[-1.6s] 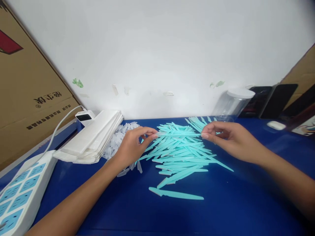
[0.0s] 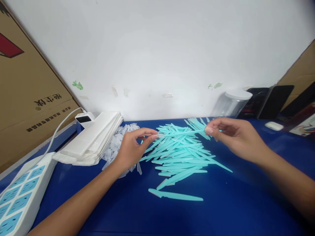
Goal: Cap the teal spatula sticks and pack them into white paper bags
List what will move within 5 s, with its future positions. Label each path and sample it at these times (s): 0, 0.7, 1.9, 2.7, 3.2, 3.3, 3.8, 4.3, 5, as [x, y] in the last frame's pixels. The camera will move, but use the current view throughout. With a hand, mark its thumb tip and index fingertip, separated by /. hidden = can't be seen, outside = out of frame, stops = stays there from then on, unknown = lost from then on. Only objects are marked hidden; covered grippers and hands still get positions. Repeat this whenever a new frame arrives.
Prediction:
teal spatula stick: hidden hidden hidden hidden [193, 129] [193, 128] [188, 132] [186, 132] [182, 136]
small translucent cap: hidden hidden hidden [136, 148] [139, 131] [144, 128] [156, 135] [161, 136] [165, 140]
left hand: [157, 135]/[159, 134] [161, 140]/[161, 136] [140, 142]/[134, 145] [137, 150]/[133, 151] [143, 133]/[144, 131] [147, 131]/[148, 128] [158, 135]/[152, 135] [162, 139]/[156, 140] [164, 143]/[160, 138]
right hand: [204, 131]/[207, 133] [200, 133]/[202, 137] [197, 145]/[200, 146] [198, 141]/[201, 143] [210, 122]/[213, 128] [209, 122]/[212, 129] [206, 127]/[206, 129] [206, 126]/[206, 131] [202, 132]/[202, 135]

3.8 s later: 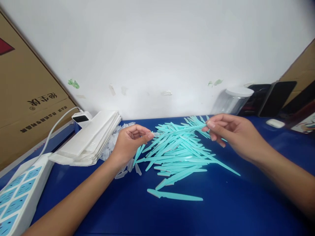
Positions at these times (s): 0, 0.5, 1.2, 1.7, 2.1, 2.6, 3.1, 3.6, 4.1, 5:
teal spatula stick: [187, 130] [185, 131] [181, 136] [204, 122] hidden hidden hidden hidden hidden hidden
teal spatula stick: hidden hidden hidden hidden hidden [197, 156] [191, 134] [184, 135] [180, 136] [184, 128]
small translucent cap: [154, 134] [160, 136] [164, 139] [192, 122] hidden hidden hidden hidden hidden hidden
small translucent cap: hidden hidden hidden hidden hidden hidden [135, 131] [148, 131] [157, 136] [159, 133]
left hand: [156, 135]/[150, 135] [160, 139]/[155, 139] [163, 142]/[158, 138] [136, 136]/[134, 136] [134, 139]/[132, 138] [135, 142]/[132, 143] [138, 133]/[139, 131] [154, 134]/[154, 128] [156, 134]/[153, 134] [158, 136]/[156, 134]
right hand: [206, 125]/[206, 128] [206, 125]/[205, 129] [202, 130]/[202, 133] [219, 122]/[223, 123] [208, 152]/[212, 151] [214, 162]/[223, 162] [209, 141]/[214, 142] [202, 138]/[205, 139] [199, 137]/[203, 140] [207, 122]/[204, 125]

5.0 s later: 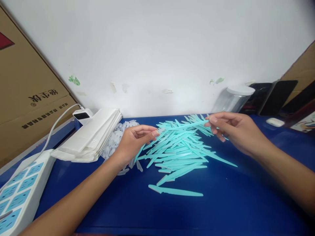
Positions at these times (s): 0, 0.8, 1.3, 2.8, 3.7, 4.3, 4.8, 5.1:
teal spatula stick: [220, 159] [220, 159] [220, 159] [220, 159] [221, 159] [216, 145] [198, 138] [191, 138]
small translucent cap: hidden hidden hidden hidden hidden [150, 131] [161, 139] [164, 140]
left hand: [160, 133]/[157, 131] [160, 134]/[158, 132] [162, 137]/[160, 136] [139, 136]/[137, 134] [139, 143]/[132, 145] [154, 132]/[154, 127] [160, 141]/[158, 143] [162, 141]/[164, 143]
right hand: [209, 119]/[206, 122] [208, 123]/[205, 120] [204, 128]/[201, 125] [200, 136]/[204, 138] [206, 160]/[214, 156] [207, 145]/[215, 147] [197, 139]/[194, 140] [196, 140]/[193, 140]

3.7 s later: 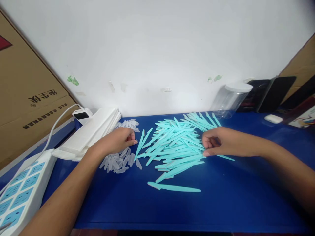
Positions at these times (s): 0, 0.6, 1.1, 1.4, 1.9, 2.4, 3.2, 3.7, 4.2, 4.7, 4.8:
teal spatula stick: [218, 155] [211, 141] [195, 135] [187, 136] [186, 139] [190, 129] hidden hidden hidden hidden hidden
small translucent cap: hidden [149, 129] [159, 137] [163, 138] [166, 142] [170, 129] hidden hidden hidden hidden hidden
white paper bag: [91, 130] [91, 130] [91, 130] [91, 130] [91, 130] [91, 130] [91, 130] [100, 124] [95, 115] [85, 96] [126, 111]
left hand: [138, 142]/[132, 143] [152, 130]/[153, 125] [158, 139]/[157, 141] [160, 139]/[162, 141] [165, 142]/[165, 147] [159, 138]/[159, 136] [138, 126]/[137, 127] [116, 118]/[103, 112] unknown
right hand: [204, 157]/[212, 153] [204, 142]/[212, 144] [194, 137]/[192, 137] [193, 138]/[191, 137] [191, 141]/[187, 141] [196, 131]/[195, 132] [202, 126]/[206, 117] [204, 125]/[206, 124] [206, 122]/[207, 123] [200, 125]/[198, 127] [187, 145]/[182, 136]

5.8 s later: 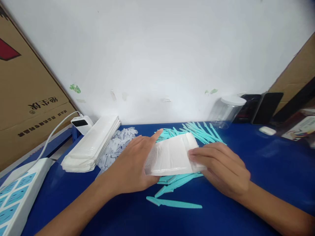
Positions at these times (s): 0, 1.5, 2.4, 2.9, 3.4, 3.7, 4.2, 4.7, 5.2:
white paper bag: [171, 156] [161, 141] [157, 136] [153, 144] [162, 154] [160, 153] [151, 142] [153, 143] [150, 142]
bunch of capped teal sticks: hidden [203, 135] [201, 115] [189, 144] hidden hidden hidden hidden hidden
left hand: [160, 174]/[166, 132] [154, 150]/[148, 129] [152, 144]/[147, 127] [153, 147]/[154, 131] [162, 158]/[169, 140] [160, 156]/[165, 139] [151, 147]/[151, 131] [153, 148]/[153, 132] [150, 146]/[151, 131]
right hand: [200, 158]/[187, 161] [201, 140]/[205, 139] [217, 125]/[216, 130] [200, 144]/[199, 147] [194, 158]/[185, 160] [200, 152]/[192, 156] [203, 139]/[209, 138] [208, 139]/[214, 145] [210, 132]/[212, 138]

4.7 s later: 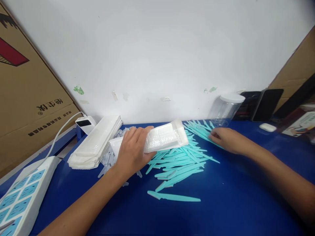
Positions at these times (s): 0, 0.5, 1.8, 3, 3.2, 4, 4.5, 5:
white paper bag: [153, 140] [150, 139] [160, 141] [153, 139] [153, 139] [153, 140] [154, 146] [153, 157]
bunch of capped teal sticks: [203, 134] [196, 127] hidden hidden hidden hidden hidden hidden
bunch of capped teal sticks: hidden hidden hidden [199, 132] [195, 131] [203, 133] [191, 148] [196, 154]
left hand: [153, 145]/[153, 130] [151, 144]/[151, 129] [160, 147]/[157, 132] [152, 145]/[152, 131] [152, 146]/[152, 131] [152, 147]/[153, 132] [158, 150]/[160, 135] [168, 156]/[175, 143]
right hand: [208, 137]/[214, 142] [208, 129]/[211, 135] [194, 147]/[190, 146] [198, 129]/[202, 131] [193, 133]/[197, 134] [205, 137]/[209, 140] [197, 151]/[203, 159] [184, 158]/[175, 157]

